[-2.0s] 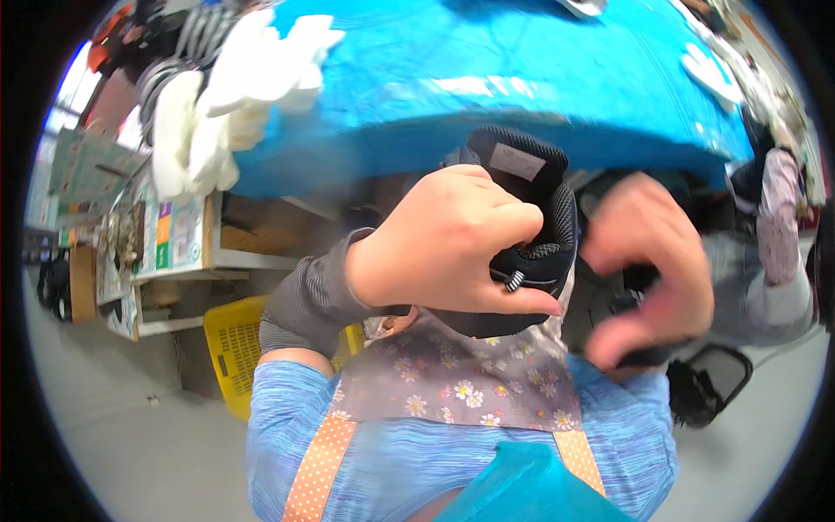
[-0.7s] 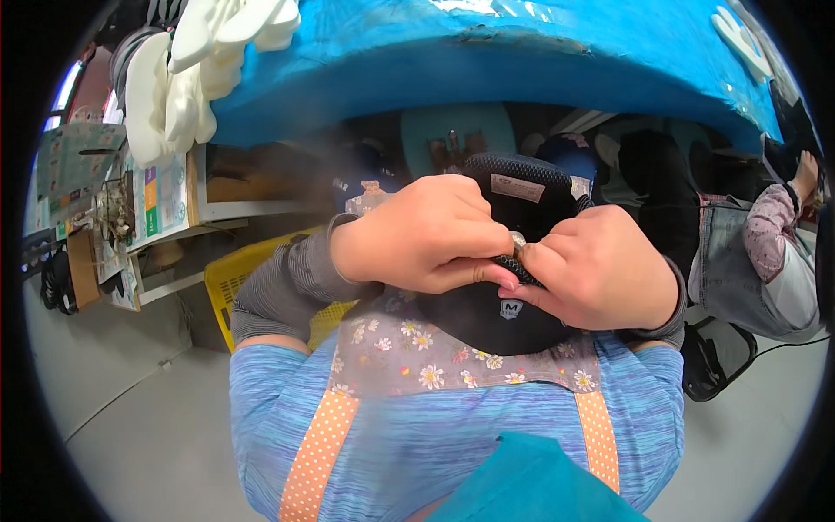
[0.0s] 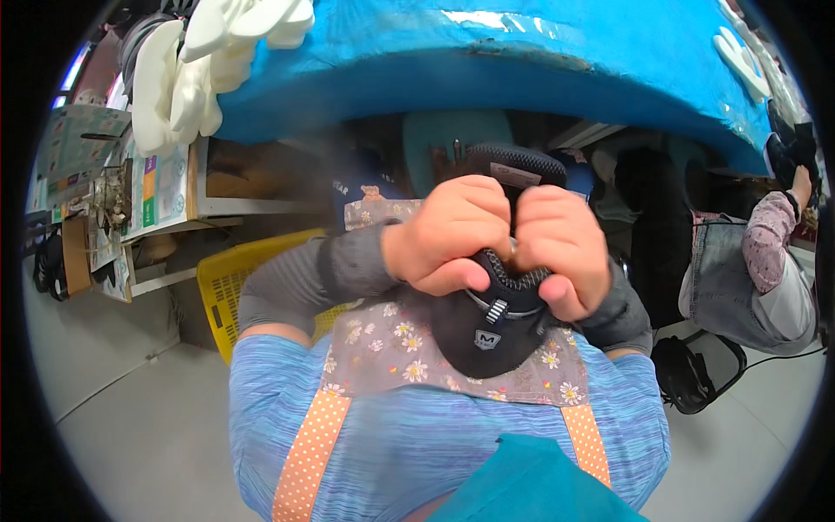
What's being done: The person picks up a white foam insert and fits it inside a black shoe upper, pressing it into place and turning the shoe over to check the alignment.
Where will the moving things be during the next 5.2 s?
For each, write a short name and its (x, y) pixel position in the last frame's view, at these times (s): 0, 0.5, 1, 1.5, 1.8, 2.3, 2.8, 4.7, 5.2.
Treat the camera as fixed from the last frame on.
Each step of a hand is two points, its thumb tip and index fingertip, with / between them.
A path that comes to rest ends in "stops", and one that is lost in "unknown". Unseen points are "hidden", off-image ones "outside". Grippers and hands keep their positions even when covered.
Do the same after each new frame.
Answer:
black padded shoe upper with M logo: (502, 268) (527, 257) (527, 97) (158, 110) (124, 208) (136, 179) (145, 183) stops
small bunch of white foam inserts: (287, 21) (287, 21) (287, 21) (287, 21) (287, 21) (287, 21) outside outside outside
large stack of white foam inserts: (224, 33) (224, 33) (224, 33) (224, 33) (224, 33) (224, 33) (224, 33) (271, 12) (243, 14)
left hand: (486, 296)/(495, 258) (514, 245)/(541, 235) (515, 210)/(464, 46) (170, 169)/(132, 191) (139, 204)/(130, 249) (156, 172)/(131, 194) (286, 30)/(277, 8) (311, 27)/(308, 23) (286, 20)/(278, 9)
right hand: (526, 296)/(525, 265) (578, 259)/(560, 198) (532, 161)/(541, 147) (585, 211)/(575, 170) (596, 153)/(594, 156) (569, 161)/(573, 165) (551, 179)/(554, 180) outside (559, 29)/(546, 7)

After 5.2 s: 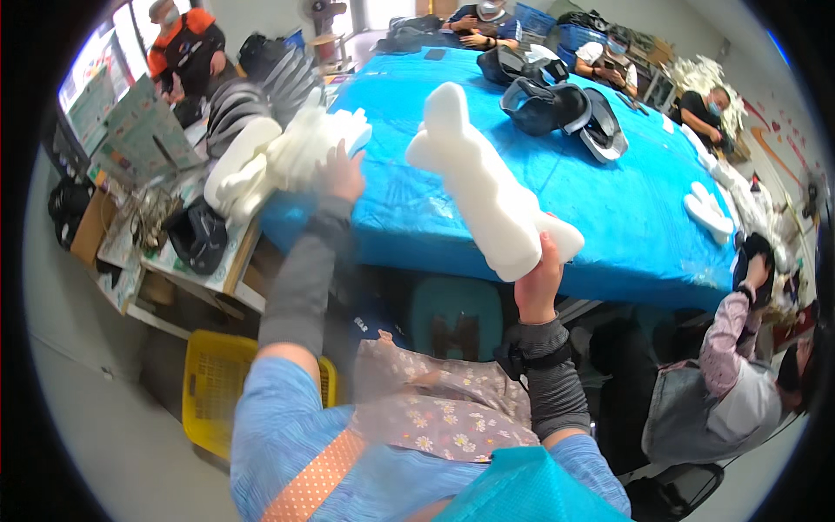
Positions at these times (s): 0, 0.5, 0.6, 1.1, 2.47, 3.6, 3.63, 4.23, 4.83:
white wavy foam insert: (480, 183) (483, 222) (504, 232) (559, 232) (499, 268) (513, 107) (499, 103) (507, 106) (443, 242)
small bunch of white foam inserts: (493, 193) (438, 213) (423, 194) (357, 145) (376, 166) stops
black shoe upper with gray lining: (544, 107) (544, 107) (544, 107) (544, 107) (544, 107) (563, 99) (550, 97) (551, 118) (498, 225)
left hand: (352, 169)/(349, 155) (438, 269)/(414, 226) (413, 256)/(389, 219) (380, 190)/(363, 162) (481, 301)/(485, 248) (451, 223)/(443, 194) (451, 224)/(441, 194) (457, 228)/(448, 200) (464, 244)/(424, 189)
right hand: (545, 232)/(540, 212) (494, 275)/(494, 249) (536, 276)/(532, 250) (602, 292)/(597, 266) (487, 307)/(519, 256) (510, 103)/(513, 99) (503, 98)/(508, 94) (515, 106)/(524, 96) (469, 240)/(469, 225)

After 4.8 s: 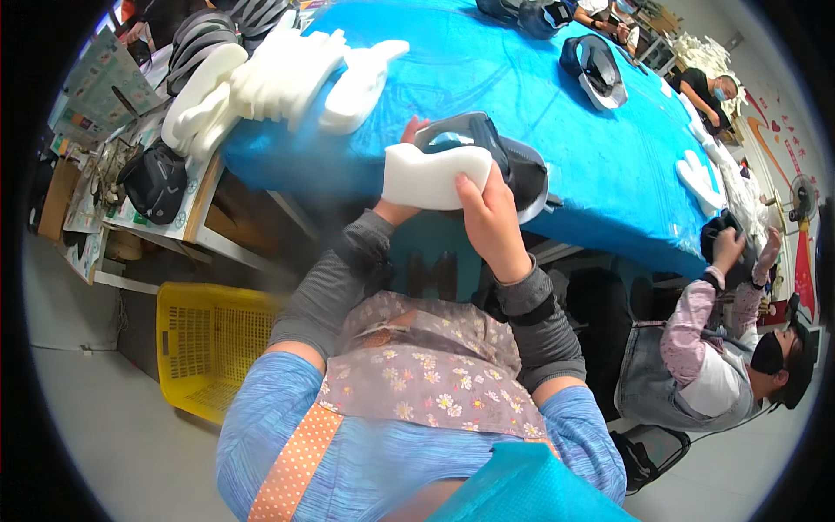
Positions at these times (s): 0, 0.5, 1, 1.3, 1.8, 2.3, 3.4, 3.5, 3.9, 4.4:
white wavy foam insert: (434, 176) (404, 136) (495, 144) (463, 162) (451, 165) (440, 169) (438, 169) (438, 167) (447, 170) (445, 172)
black shoe upper with gray lining: (493, 163) (456, 196) (448, 179) (441, 185) (436, 187) (439, 184) (482, 178) (486, 178) (497, 184) (498, 183)
left hand: (453, 180)/(413, 117) (445, 188)/(429, 125) (440, 195)/(400, 117) (427, 186)/(398, 138) (414, 179)/(383, 139) (422, 165)/(400, 128) (428, 158)/(441, 140) (428, 155)/(440, 138) (453, 160)/(475, 144) (467, 156)/(479, 138)
right hand: (465, 177)/(464, 159) (436, 133)/(437, 105) (513, 165)/(523, 139) (489, 179)/(494, 152) (476, 182)/(481, 155) (470, 183)/(472, 156) (466, 177)/(471, 177) (462, 176)/(471, 175) (473, 175)/(474, 176) (460, 186)/(471, 180)

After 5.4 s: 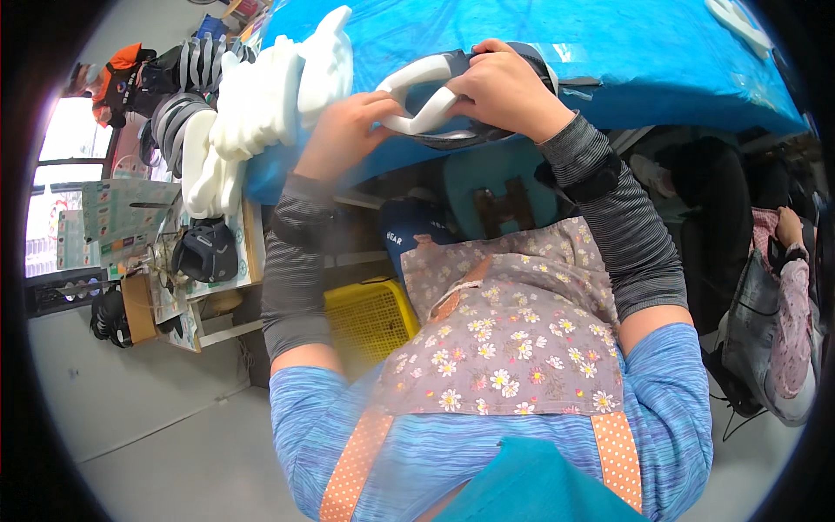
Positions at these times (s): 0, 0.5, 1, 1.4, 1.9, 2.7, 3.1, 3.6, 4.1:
white wavy foam insert: (417, 98) (416, 98) (421, 97) (422, 112) (424, 85) (420, 87) (416, 87) (425, 111) (412, 128)
left hand: (387, 129)/(399, 112) (435, 145)/(422, 96) (424, 135)/(424, 112) (463, 164)/(456, 109) (450, 129)/(448, 96) (451, 127)/(451, 103) (463, 144)/(465, 122) (458, 160)/(469, 137) (452, 168)/(461, 140)
right hand: (455, 104)/(459, 93) (447, 105)/(448, 95) (463, 110)/(458, 108) (459, 119)/(457, 118) (463, 100)/(465, 106) (468, 95)/(465, 102) (463, 74)/(455, 79) (478, 92)/(478, 103) (538, 74)/(560, 53)

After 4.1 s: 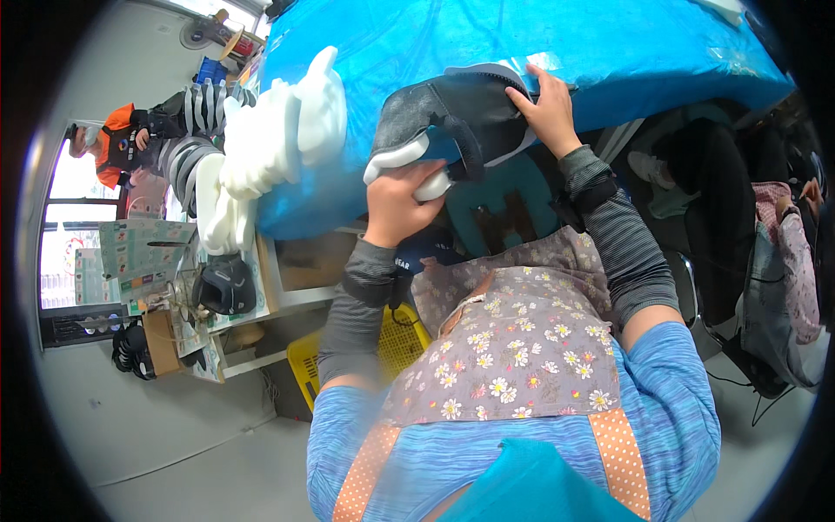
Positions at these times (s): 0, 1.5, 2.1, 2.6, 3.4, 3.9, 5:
white wavy foam insert: (399, 157) (352, 130) (402, 172) (462, 227) (564, 124) (519, 135) (478, 250)
black shoe upper with gray lining: (457, 117) (461, 117) (460, 135) (480, 168) (608, 179) (589, 180) (537, 242)
left hand: (440, 189)/(444, 163) (368, 181)/(340, 162) (347, 149)/(349, 153) (293, 235)/(336, 215) (378, 168)/(402, 171) (383, 192)/(401, 225) (433, 301)/(442, 301)
right hand: (511, 87)/(529, 62) (534, 92)/(509, 86) (570, 128)/(549, 117) (672, 153)/(658, 124) (676, 123)/(652, 103) (666, 138)/(649, 128) (523, 250)/(502, 225)

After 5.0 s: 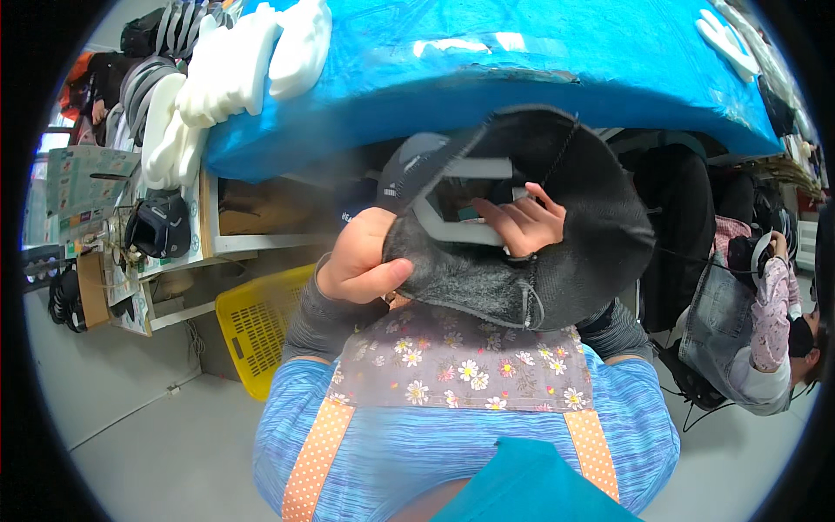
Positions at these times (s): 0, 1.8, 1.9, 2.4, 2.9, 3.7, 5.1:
white wavy foam insert: (457, 215) (409, 149) (411, 149) (419, 143) (415, 145) hidden hidden
black shoe upper with gray lining: (522, 219) (440, 157) (441, 157) (446, 163) (443, 164) (446, 169) (445, 180)
left hand: (411, 263)/(416, 264) (435, 180)/(433, 170) (438, 176)/(434, 169) (447, 158)/(440, 155) (442, 162)/(438, 163) (443, 162)/(444, 161) (436, 175)/(438, 171)
right hand: (495, 224)/(480, 195) (466, 170)/(455, 163) (465, 169)/(456, 163) (461, 159)/(464, 162) (458, 166)/(463, 174) (454, 162)/(458, 166) (452, 173)/(452, 174)

